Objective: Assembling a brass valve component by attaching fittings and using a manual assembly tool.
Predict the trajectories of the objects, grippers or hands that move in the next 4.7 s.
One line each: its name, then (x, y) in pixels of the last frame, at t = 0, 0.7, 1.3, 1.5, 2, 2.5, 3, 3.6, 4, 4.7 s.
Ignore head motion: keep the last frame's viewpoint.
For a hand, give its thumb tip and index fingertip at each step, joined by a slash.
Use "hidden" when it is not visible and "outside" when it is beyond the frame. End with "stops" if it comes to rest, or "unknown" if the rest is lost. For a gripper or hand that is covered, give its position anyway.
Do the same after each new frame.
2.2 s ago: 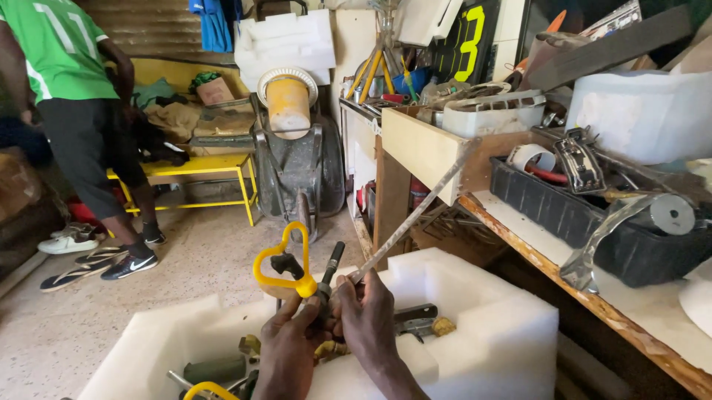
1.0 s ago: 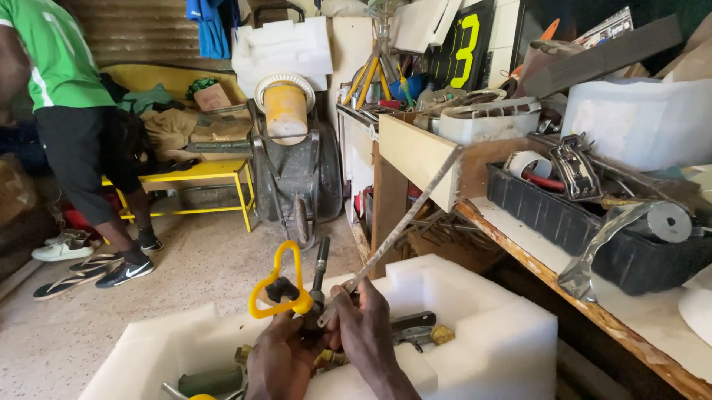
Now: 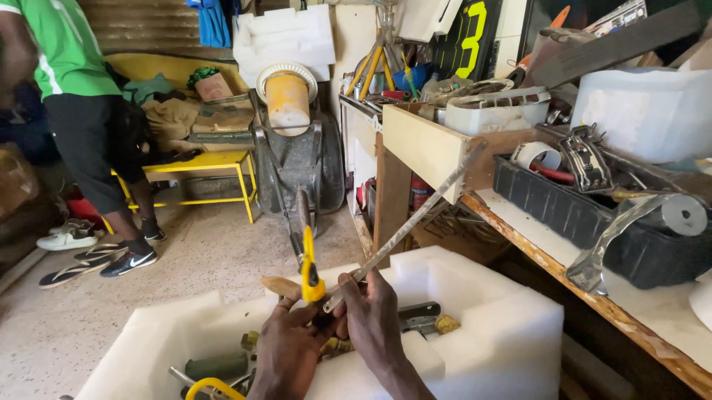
sprinkler valve assembly with yellow heart-shaped head: (311, 289) (308, 293) (310, 296) (313, 294) (313, 292) (311, 291) (313, 289) (313, 288) (294, 292) (292, 290)
long metal hacksaw blade: (406, 227) (404, 222) (399, 218) (414, 222) (416, 213) (424, 209) (428, 216) (431, 217) (436, 224) (444, 273)
left hand: (344, 317)/(332, 303) (339, 320)/(331, 297) (309, 307)/(331, 293) (342, 323)/(338, 324) (323, 313)/(329, 307) (318, 311)/(328, 301) (322, 312)/(323, 302) (334, 321)/(332, 314) (298, 310)/(309, 298) (295, 310)/(295, 304)
right hand: (340, 277)/(345, 287) (343, 283)/(345, 295) (339, 281)/(337, 292) (343, 277)/(341, 286) (341, 281)/(338, 293) (338, 277)/(336, 289) (338, 280)/(341, 300) (335, 279)/(340, 305) (354, 272)/(345, 291) (336, 289)/(324, 299)

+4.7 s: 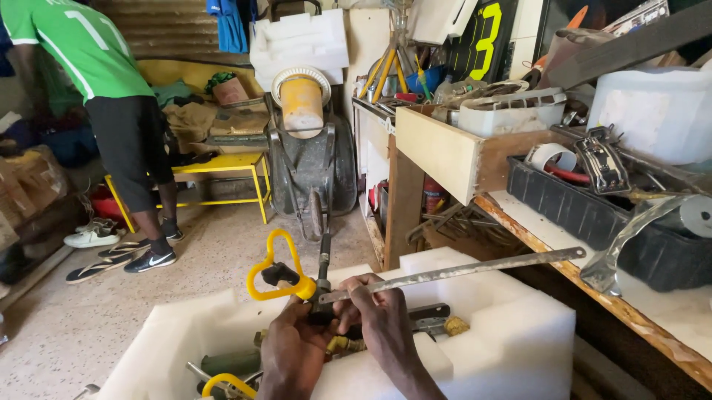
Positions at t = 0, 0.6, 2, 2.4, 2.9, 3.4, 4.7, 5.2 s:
sprinkler valve assembly with yellow heart-shaped head: (305, 287) (312, 289) (309, 289) (314, 282) (310, 284) (310, 283) (320, 286) (320, 286)
long metal hacksaw blade: (454, 272) (464, 257) (467, 263) (462, 248) (457, 258) (453, 246) (462, 243) (456, 244)
left hand: (307, 306)/(307, 301) (307, 304)/(318, 290) (310, 305)/(319, 296) (310, 299)/(319, 292) (307, 301)/(325, 285) (298, 291)/(327, 283) (304, 286)/(335, 288) (305, 286)/(336, 291)
right hand: (347, 286)/(335, 296) (347, 288)/(332, 298) (349, 286)/(336, 302) (365, 279)/(350, 296) (361, 281)/(345, 301) (343, 282)/(344, 298) stops

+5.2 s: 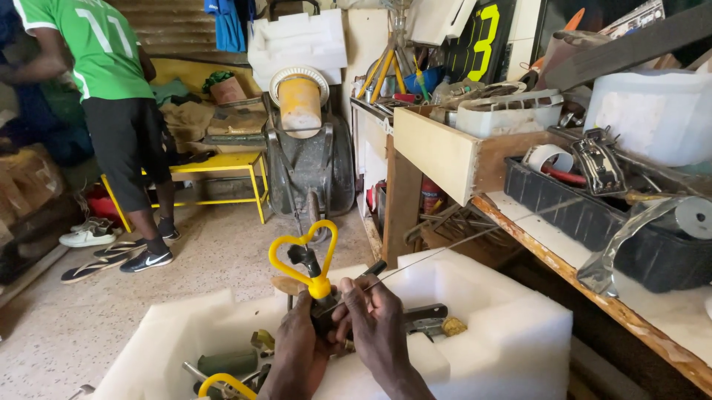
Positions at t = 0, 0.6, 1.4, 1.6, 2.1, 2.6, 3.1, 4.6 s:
long metal hacksaw blade: (456, 246) (455, 246) (466, 253) (458, 244) (467, 248) (473, 255) (463, 246) (450, 246)
left hand: (305, 287)/(335, 292) (304, 288)/(329, 289) (299, 288)/(331, 287) (300, 288)/(327, 298) (298, 289)/(332, 289) (293, 286)/(329, 282) (321, 281)/(331, 297) (324, 283)/(337, 296)

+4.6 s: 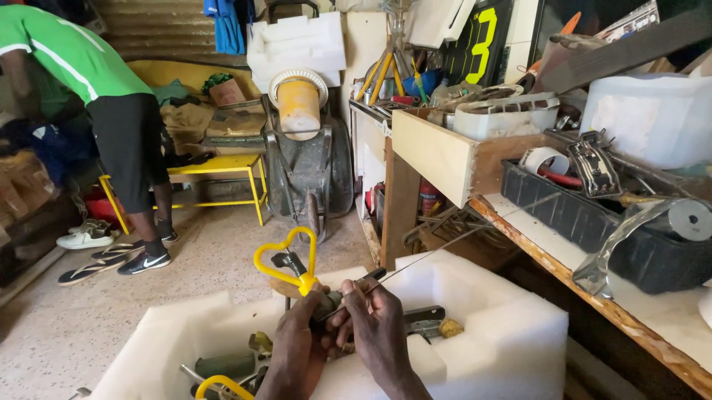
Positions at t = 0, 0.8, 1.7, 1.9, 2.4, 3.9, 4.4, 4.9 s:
sprinkler valve assembly with yellow heart-shaped head: (307, 283) (313, 282) (296, 296) (296, 296) (306, 294) (316, 294) stops
long metal hacksaw blade: (445, 247) (420, 251) (448, 284) (459, 300) (495, 346) (429, 364) (455, 356) (415, 368)
left hand: (319, 284)/(333, 298) (323, 283)/(336, 303) (296, 295)/(309, 293) (294, 297)/(309, 293) (294, 287)/(324, 290) (305, 285)/(335, 299) (304, 285)/(335, 296) (311, 284)/(333, 293)
right hand: (345, 283)/(341, 302) (338, 290)/(342, 312) (339, 299)/(336, 307) (336, 319)/(333, 317) (347, 318)/(346, 319) (353, 323)/(344, 312) (353, 318)/(342, 307) (346, 333)/(336, 323)

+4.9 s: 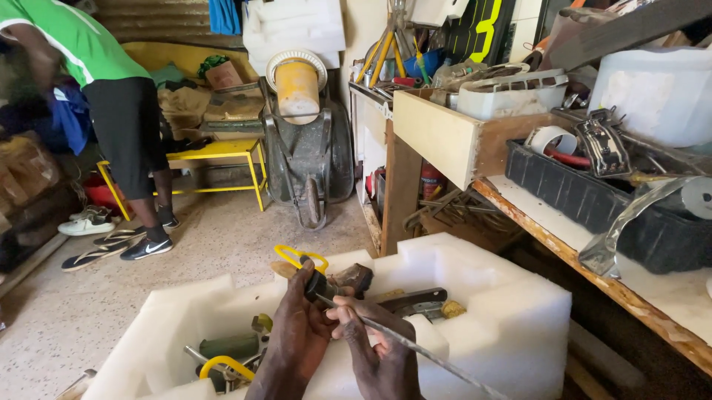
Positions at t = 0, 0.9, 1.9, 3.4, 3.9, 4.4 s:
sprinkler valve assembly with yellow heart-shaped head: (317, 278) (318, 277) (321, 277) (324, 267) (326, 257) (334, 277)
long metal hacksaw blade: (414, 347) (392, 347) (408, 341) (432, 335) (430, 334) (435, 329)
left hand: (310, 265)/(332, 274) (312, 263)/(333, 278) (319, 266)/(338, 273) (344, 268)/(331, 283) (352, 259)/(325, 275) (356, 286)/(360, 292)
right hand: (345, 312)/(335, 303) (347, 316)/(338, 301) (354, 309)/(345, 294) (386, 297)/(374, 286) (386, 295)/(378, 286) (387, 293)/(388, 281)

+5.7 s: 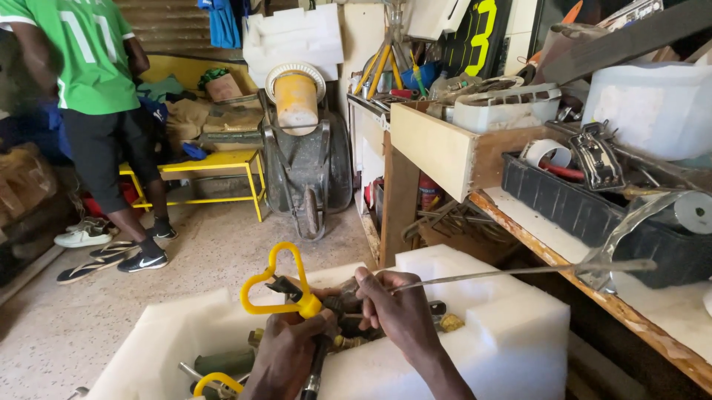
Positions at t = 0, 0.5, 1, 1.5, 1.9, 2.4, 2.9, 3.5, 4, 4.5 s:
long metal hacksaw blade: (489, 273) (446, 234) (437, 223) (421, 249) (438, 228) (449, 238) (433, 240) (426, 240) (449, 239) (452, 241)
left hand: (333, 312)/(340, 295) (340, 319)/(340, 299) (341, 328)/(342, 295) (344, 328)/(347, 297) (339, 327)/(337, 298) (338, 328)/(339, 300) (330, 312)/(333, 302) (326, 314)/(331, 304) (325, 306)/(328, 304) (327, 303)/(328, 300)
right hand: (357, 274)/(355, 302) (360, 279)/(356, 295) (353, 292)/(348, 303) (353, 293)/(347, 302) (354, 296)/(350, 305) (360, 289)/(354, 308) (356, 294)/(350, 302) (352, 298)/(349, 310) (358, 294)/(355, 307) (360, 293)/(356, 304)

